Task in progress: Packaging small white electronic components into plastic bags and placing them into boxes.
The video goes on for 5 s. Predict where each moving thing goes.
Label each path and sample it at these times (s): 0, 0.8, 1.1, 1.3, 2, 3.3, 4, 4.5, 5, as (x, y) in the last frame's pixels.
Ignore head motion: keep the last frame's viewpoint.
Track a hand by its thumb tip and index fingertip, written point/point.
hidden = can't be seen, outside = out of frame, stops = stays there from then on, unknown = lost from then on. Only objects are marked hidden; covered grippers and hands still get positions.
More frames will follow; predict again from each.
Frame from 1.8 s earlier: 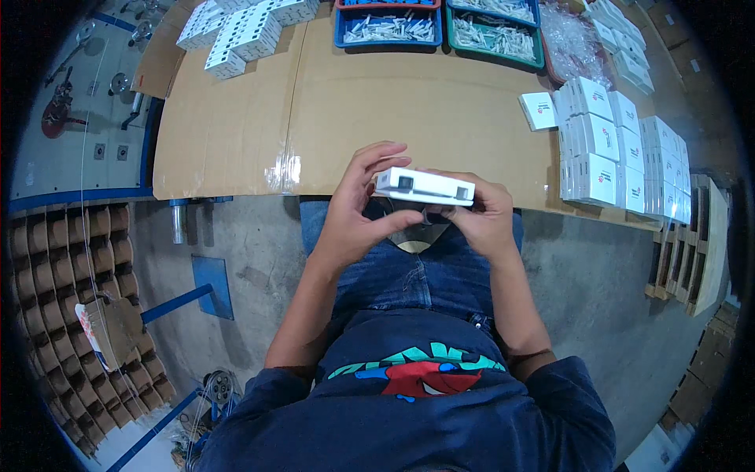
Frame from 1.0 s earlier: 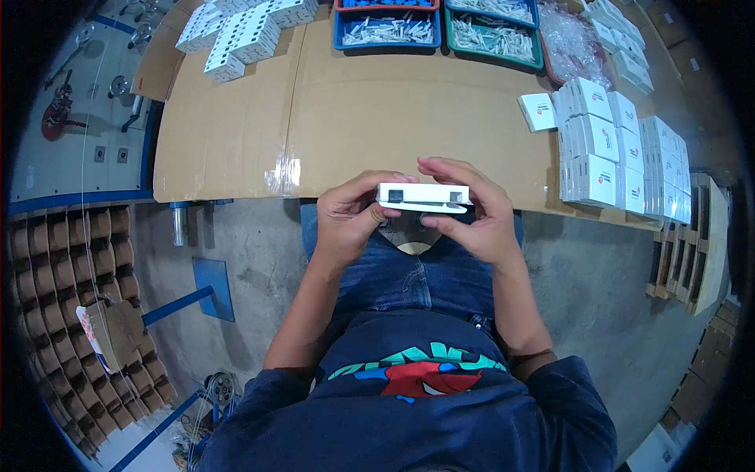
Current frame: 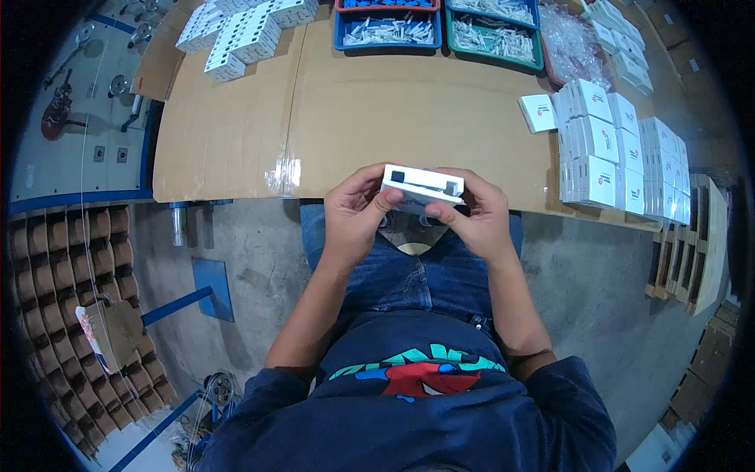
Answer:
white square plastic case with logo: (422, 189) (399, 186) (396, 187) (395, 184) (393, 176) (400, 186) (421, 191) stops
left hand: (403, 197)/(398, 166) (364, 164)/(396, 170) (364, 166)/(395, 174) (365, 164)/(393, 176) (357, 167)/(394, 173) (410, 206)/(401, 169) (421, 215)/(418, 173) (422, 211)/(422, 173) (419, 207)/(420, 174)
right hand: (427, 210)/(429, 173) (395, 204)/(408, 209) (384, 217)/(410, 211) (381, 224)/(413, 214) (390, 209)/(412, 210) (428, 196)/(429, 149) (448, 194)/(444, 162) (451, 194)/(447, 164) (447, 200)/(445, 165)

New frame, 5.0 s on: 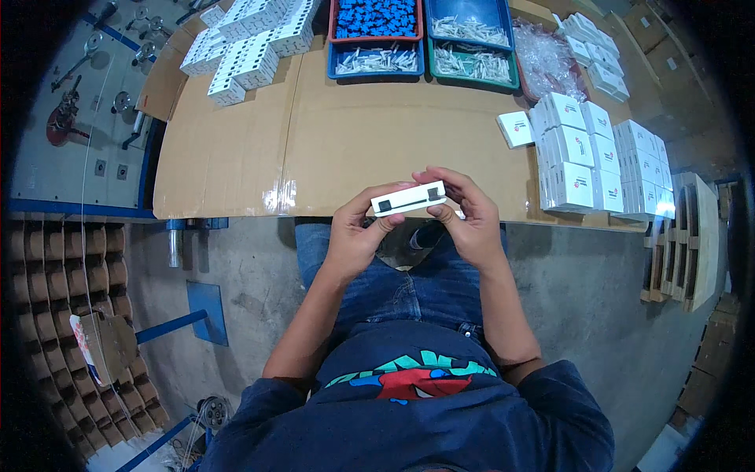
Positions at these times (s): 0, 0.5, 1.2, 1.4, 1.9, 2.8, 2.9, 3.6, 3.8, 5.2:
white square plastic case with logo: (409, 198) (410, 194) (400, 204) (399, 203) (403, 205) (396, 195) (393, 194) (402, 187) (407, 186) hidden
left hand: (404, 215)/(405, 186) (405, 208)/(403, 182) (379, 196)/(388, 187) (380, 194)/(388, 184) (390, 199)/(392, 185) (382, 197)/(388, 183) (380, 196)/(387, 182) (517, 430)/(534, 434) outside/(606, 443) (482, 371)/(488, 441)
right hand: (429, 207)/(427, 176) (429, 198)/(428, 179) (415, 200)/(416, 181) (414, 201)/(414, 182) (419, 194)/(418, 177) (419, 195)/(416, 186) (417, 198)/(416, 187) (426, 184)/(423, 176) (428, 185)/(426, 178) unknown

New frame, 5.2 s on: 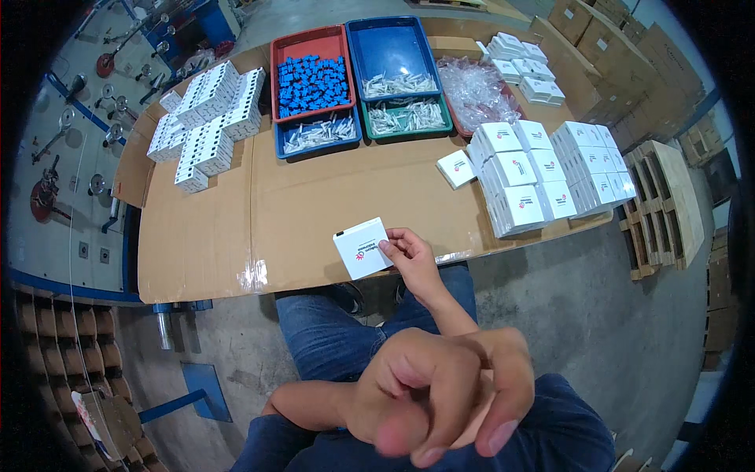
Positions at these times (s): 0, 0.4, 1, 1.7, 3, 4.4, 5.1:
white square plastic case with logo: hidden (364, 248) (364, 249) hidden (361, 248) (361, 250) (387, 227)
left hand: (360, 393)/(409, 451) (387, 469)/outside (401, 417)/outside (549, 465)/(564, 467) (377, 389)/(439, 431) outside (314, 253)/(331, 269)

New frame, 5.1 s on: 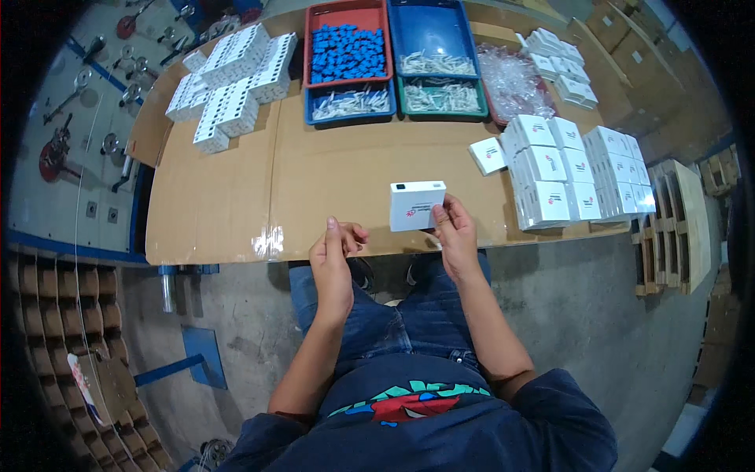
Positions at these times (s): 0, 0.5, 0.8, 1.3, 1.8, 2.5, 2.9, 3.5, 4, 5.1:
white square plastic case with logo: (416, 205) (411, 206) (416, 197) (437, 196) (439, 181) (255, 134) (246, 130) (242, 132) hidden hidden
white square plastic case with logo: (488, 156) (488, 156) (488, 156) (488, 156) (488, 156) (488, 156) (488, 156) (488, 156) (488, 156) (466, 188)
left hand: (343, 223)/(358, 241) (407, 227)/(404, 214) (413, 233)/(406, 205) (321, 216)/(330, 233) (290, 217)/(278, 213) (294, 215)/(276, 208) (296, 217)/(278, 211) (295, 219)/(278, 212) (285, 219)/(270, 213) (275, 213)/(268, 207)
right hand: (436, 206)/(431, 194) (428, 206)/(429, 190) (399, 218)/(413, 192) (439, 200)/(433, 196) (443, 187)/(444, 180) (261, 137)/(268, 124) (253, 134)/(261, 122) (251, 136)/(261, 128) (306, 175)/(306, 176) (451, 202)/(469, 183)

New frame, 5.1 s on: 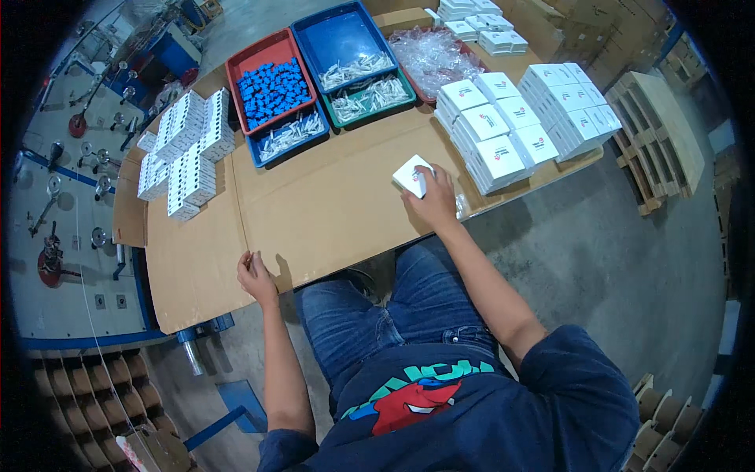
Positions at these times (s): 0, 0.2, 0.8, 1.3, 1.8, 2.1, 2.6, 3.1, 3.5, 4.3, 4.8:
white square plastic case with logo: (414, 176) (406, 185) (368, 230) (365, 236) (364, 234) (372, 230) (375, 234) (372, 231) (370, 227) (368, 230) (365, 232)
left hand: (255, 257)/(248, 253) (277, 250)/(275, 242) (333, 208)/(389, 211) (329, 217)/(380, 214) (358, 219)/(373, 211) (358, 220)/(387, 214) (360, 222)/(387, 215) (361, 223)/(384, 219) (363, 225)/(383, 221) (366, 228)/(380, 223) (360, 232)/(378, 228)
right hand: (408, 193)/(419, 170) (402, 206)/(415, 177) (383, 265)/(371, 208) (373, 255)/(360, 225) (376, 255)/(356, 212) (372, 256)/(364, 208) (371, 259)/(366, 212) (374, 251)/(365, 215) (376, 246)/(363, 214) (378, 243)/(362, 217) (378, 241)/(360, 220)

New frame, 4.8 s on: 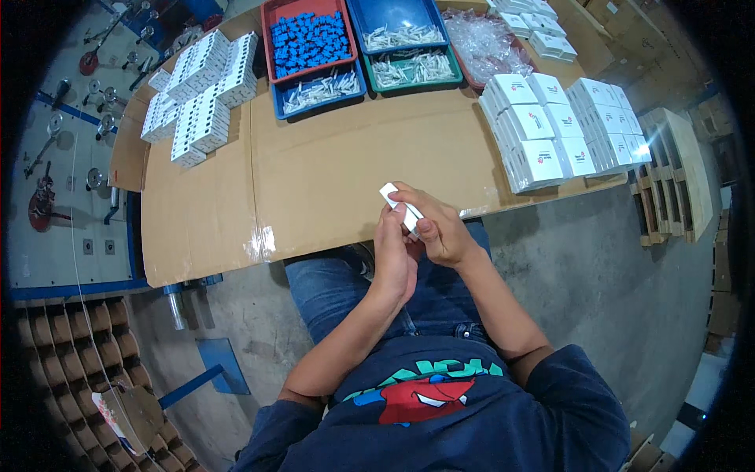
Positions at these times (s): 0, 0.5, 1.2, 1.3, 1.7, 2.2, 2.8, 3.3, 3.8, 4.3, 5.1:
white square plastic case with logo: (403, 209) (408, 212) (396, 200) (397, 198) (398, 199) (395, 202) (393, 204) (385, 208) (387, 216) (390, 212) (372, 205)
left hand: (392, 206)/(409, 205) (411, 213)/(383, 178) (378, 199)/(413, 192) (381, 197)/(414, 190) (387, 199)/(417, 193) (388, 205)/(415, 197) (388, 206)/(412, 199) (358, 190)/(403, 196) (366, 198)/(401, 190) (371, 200)/(403, 191) (387, 209)/(351, 177)
right hand: (418, 221)/(395, 194) (448, 224)/(410, 166) (394, 234)/(381, 193) (392, 235)/(380, 194) (398, 228)/(385, 193) (400, 226)/(385, 197) (402, 222)/(385, 199) (397, 254)/(384, 175) (388, 256)/(371, 186) (402, 245)/(379, 188) (389, 225)/(371, 189)

